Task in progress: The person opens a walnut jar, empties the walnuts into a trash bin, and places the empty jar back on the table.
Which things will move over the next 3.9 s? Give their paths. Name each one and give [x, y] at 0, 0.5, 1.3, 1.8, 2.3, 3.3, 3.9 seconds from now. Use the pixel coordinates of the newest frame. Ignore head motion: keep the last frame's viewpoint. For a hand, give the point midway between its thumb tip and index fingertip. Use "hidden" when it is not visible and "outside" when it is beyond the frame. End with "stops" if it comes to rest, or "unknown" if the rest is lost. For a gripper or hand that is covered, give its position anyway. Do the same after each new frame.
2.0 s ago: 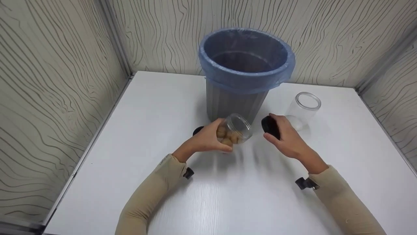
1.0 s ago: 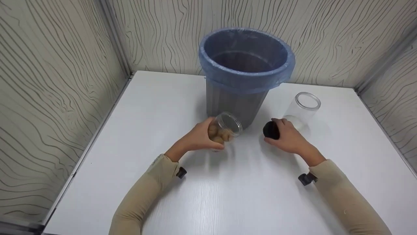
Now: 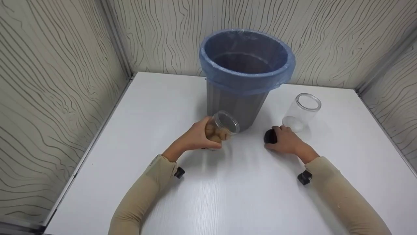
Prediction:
clear plastic jar: [221, 128] [220, 128] [220, 127] [216, 122] [208, 108] [193, 79] [193, 64]
bunch of brown walnuts: [216, 133] [216, 133] [216, 132] [213, 125] [205, 112] [191, 83] [191, 69]
left hand: [224, 138] [224, 137] [224, 135] [220, 129] [213, 116] [199, 87] [198, 73]
right hand: [274, 142] [273, 141] [274, 138] [283, 126] [294, 109] [306, 63] [295, 54]

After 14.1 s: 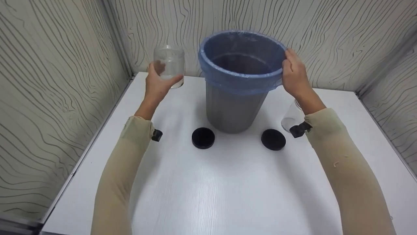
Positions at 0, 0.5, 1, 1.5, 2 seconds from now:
clear plastic jar: [169, 66] [167, 89] [167, 102] [168, 106] [168, 107]
left hand: [176, 74] [174, 95] [173, 108] [174, 112] [173, 114]

